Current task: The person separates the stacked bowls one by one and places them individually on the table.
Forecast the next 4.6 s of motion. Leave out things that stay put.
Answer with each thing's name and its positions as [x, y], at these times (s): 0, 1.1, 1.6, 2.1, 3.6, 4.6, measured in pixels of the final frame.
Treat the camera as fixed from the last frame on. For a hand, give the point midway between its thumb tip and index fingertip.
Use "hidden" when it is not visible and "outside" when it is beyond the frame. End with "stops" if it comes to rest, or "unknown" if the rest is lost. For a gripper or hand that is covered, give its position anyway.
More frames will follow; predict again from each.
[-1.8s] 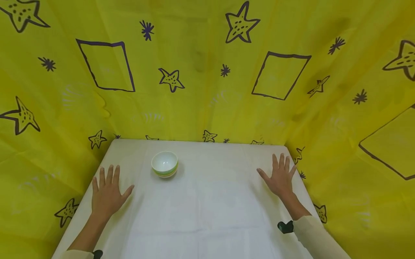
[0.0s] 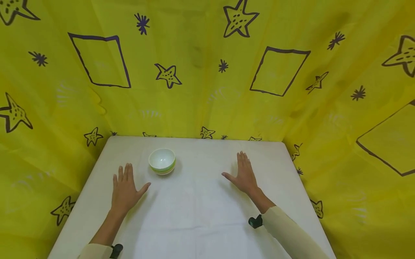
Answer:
left hand: [141, 175] [146, 174] [150, 173] [152, 173] [156, 170] [162, 166]

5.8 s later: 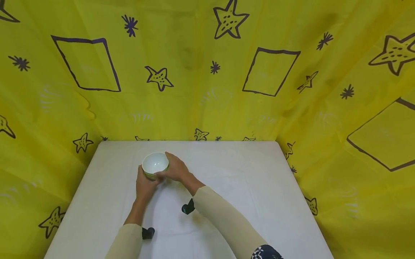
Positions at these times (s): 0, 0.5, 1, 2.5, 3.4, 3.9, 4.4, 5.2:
white bowl: [155, 163] [156, 163] [155, 163] [156, 164] [156, 164] [156, 163] [155, 161] [165, 153]
right hand: [160, 165] [162, 164] [160, 166] [161, 167] [161, 168] [160, 166] [160, 164] [169, 156]

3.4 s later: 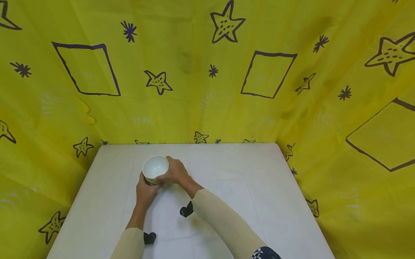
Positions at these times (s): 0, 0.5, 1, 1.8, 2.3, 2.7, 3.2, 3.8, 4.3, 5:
white bowl: [156, 167] [155, 166] [155, 164] [164, 157] [175, 154] [181, 158] [183, 165] [182, 170] stops
right hand: [161, 170] [160, 169] [160, 167] [169, 159] [180, 156] [186, 160] [188, 166] [187, 172] stops

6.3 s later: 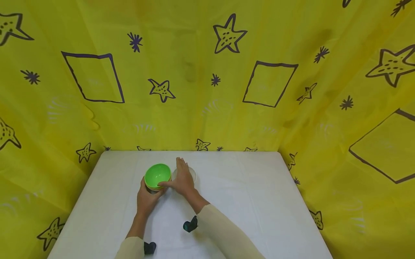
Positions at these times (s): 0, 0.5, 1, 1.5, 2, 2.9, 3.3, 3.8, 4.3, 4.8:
right hand: [171, 171] [166, 173] [166, 178] [164, 176] [163, 177] [162, 177] [163, 176] [164, 175] [163, 174] [166, 172]

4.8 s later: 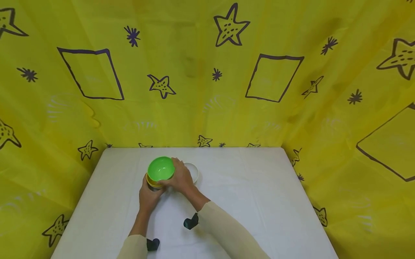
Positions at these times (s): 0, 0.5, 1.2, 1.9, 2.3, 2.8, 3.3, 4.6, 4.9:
green bowl: [161, 169] [167, 167] [177, 166] [189, 167] [197, 167] [206, 168] [210, 173] [212, 176] [212, 177]
right hand: [167, 170] [173, 168] [183, 168] [195, 168] [203, 170] [211, 171] [214, 175] [218, 179] [218, 180]

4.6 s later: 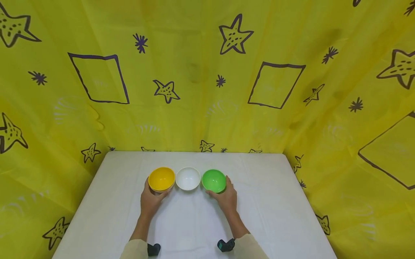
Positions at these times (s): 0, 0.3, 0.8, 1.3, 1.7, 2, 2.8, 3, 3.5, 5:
right hand: [220, 184] [220, 184] [220, 181] [214, 180] [207, 178] [197, 178] [178, 179] [177, 179] [175, 179] [166, 180]

